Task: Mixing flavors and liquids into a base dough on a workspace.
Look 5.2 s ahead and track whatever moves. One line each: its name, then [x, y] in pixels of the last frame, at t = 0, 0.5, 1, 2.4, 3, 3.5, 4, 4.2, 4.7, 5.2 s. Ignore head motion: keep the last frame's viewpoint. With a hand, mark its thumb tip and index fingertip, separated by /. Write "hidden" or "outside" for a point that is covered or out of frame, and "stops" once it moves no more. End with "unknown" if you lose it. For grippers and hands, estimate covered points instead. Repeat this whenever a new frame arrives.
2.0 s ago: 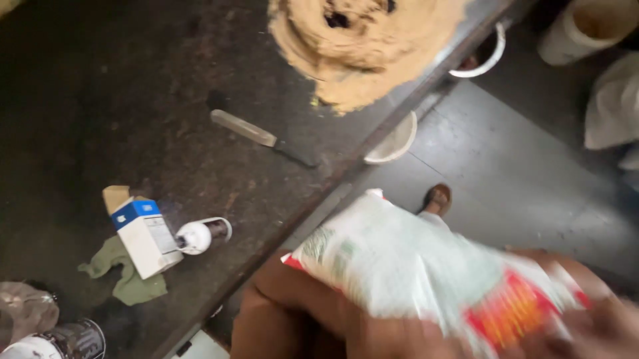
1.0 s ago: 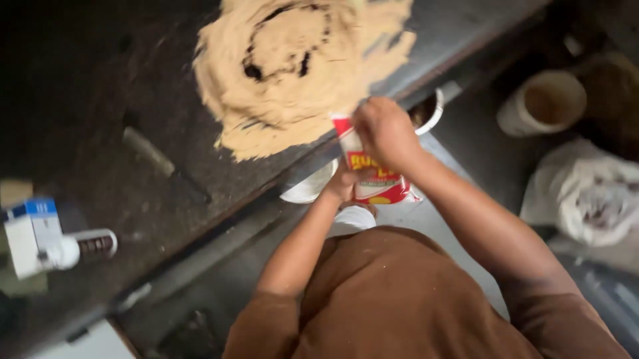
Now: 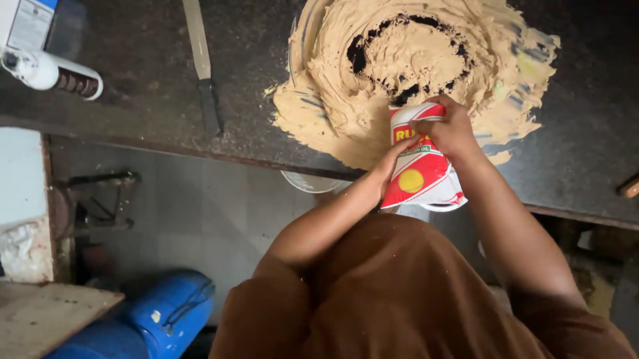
red and white oil pouch: [421, 160] [435, 169] [433, 183] [425, 189] [426, 187] [427, 188] [427, 188] [427, 187] [429, 188] [434, 189]
left hand: [415, 135]/[429, 142] [427, 147]/[440, 156] [435, 159]/[443, 172] [428, 164]/[435, 176] [428, 163]/[436, 174] [429, 165]/[437, 175] [432, 165]/[439, 175] [432, 164]/[439, 176] [435, 165]/[442, 176] [441, 166]/[447, 176]
right hand: [414, 123]/[426, 103] [423, 136]/[428, 122] [433, 149]/[439, 137] [426, 152]/[433, 149] [427, 151]/[433, 147] [428, 151]/[434, 147] [431, 150]/[439, 150] [433, 150]/[440, 151] [435, 150]/[444, 153] [441, 152]/[450, 154]

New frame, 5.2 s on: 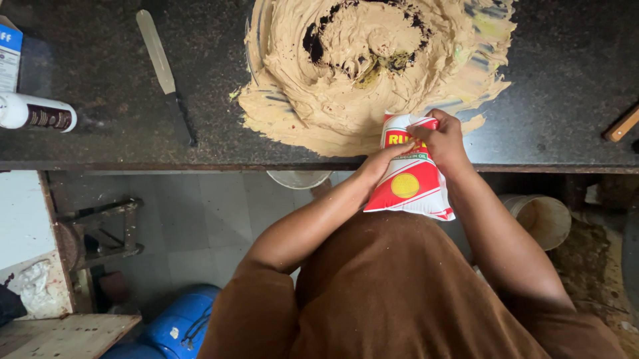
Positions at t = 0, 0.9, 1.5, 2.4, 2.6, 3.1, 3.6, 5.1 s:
red and white oil pouch: [409, 167] [424, 165] [430, 159] [427, 152] [426, 149] [423, 145] [419, 139] [406, 132]
left hand: [411, 142]/[420, 151] [426, 142]/[436, 148] [435, 135]/[444, 145] [431, 127]/[440, 135] [430, 124]/[438, 131] [425, 119]/[434, 125] [422, 113]/[431, 117] [404, 107]/[413, 113]
right hand: [411, 128]/[420, 129] [429, 126]/[439, 129] [437, 119]/[446, 123] [432, 111]/[443, 114] [431, 108]/[442, 110] [426, 103]/[438, 105] [422, 96]/[431, 97] [404, 90]/[414, 90]

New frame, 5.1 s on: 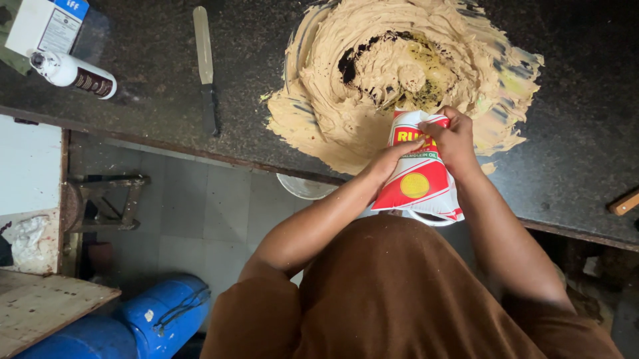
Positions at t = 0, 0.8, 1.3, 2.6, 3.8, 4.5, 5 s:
red and white oil pouch: [417, 165] [417, 163] [418, 163] [396, 170] [395, 169] stops
left hand: [420, 140]/[428, 148] [419, 137]/[425, 145] [420, 137]/[426, 146] [387, 145]/[396, 153] [382, 145]/[391, 151] stops
right hand: [423, 125]/[432, 127] [422, 121]/[433, 123] [423, 122]/[436, 125] [386, 129]/[395, 128] [382, 128]/[389, 126] stops

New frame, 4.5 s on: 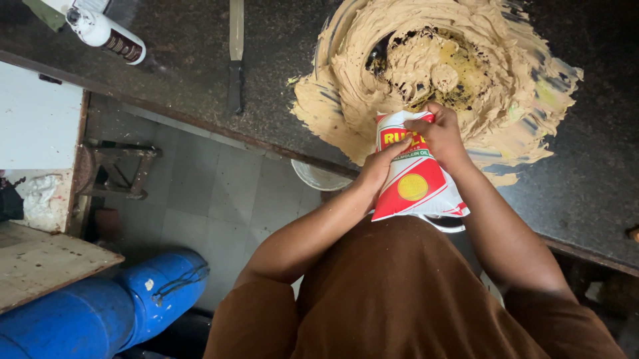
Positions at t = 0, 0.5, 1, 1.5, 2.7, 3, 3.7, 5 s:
red and white oil pouch: [412, 167] [412, 167] [408, 168] [401, 172] [385, 170] [394, 168] [356, 162] outside
left hand: [406, 139]/[414, 146] [405, 141]/[414, 149] [401, 143]/[410, 152] [395, 143]/[406, 153] [383, 141]/[391, 152] [390, 139]/[399, 144] [365, 169]/[370, 143] outside
right hand: [408, 123]/[414, 123] [406, 123]/[415, 122] [403, 124]/[410, 124] [400, 127]/[408, 127] [395, 128]/[403, 131] [400, 127]/[409, 133] [377, 139]/[383, 127] outside

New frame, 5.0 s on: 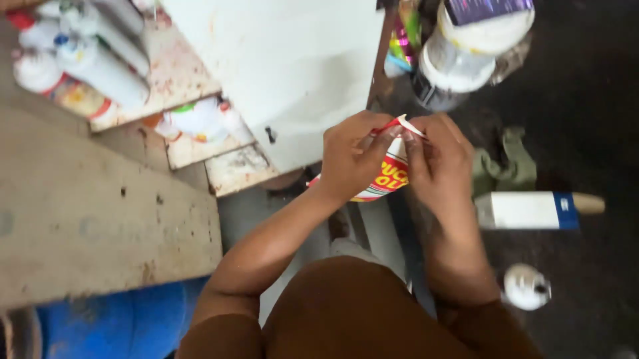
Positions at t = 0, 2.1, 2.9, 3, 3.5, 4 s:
red and white oil pouch: [379, 168] outside outside outside outside outside
left hand: [396, 128]/[392, 121] outside outside outside outside outside

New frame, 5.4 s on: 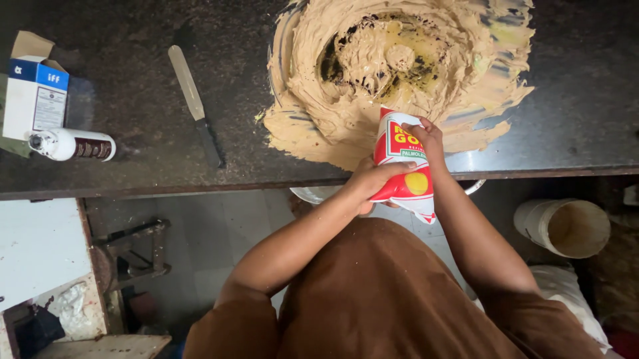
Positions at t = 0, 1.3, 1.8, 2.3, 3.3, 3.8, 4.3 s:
red and white oil pouch: [404, 163] [1, 273] outside outside outside outside outside
left hand: [412, 165]/[408, 161] outside outside outside outside unknown
right hand: [409, 127]/[405, 123] [14, 255]/outside outside outside outside outside outside

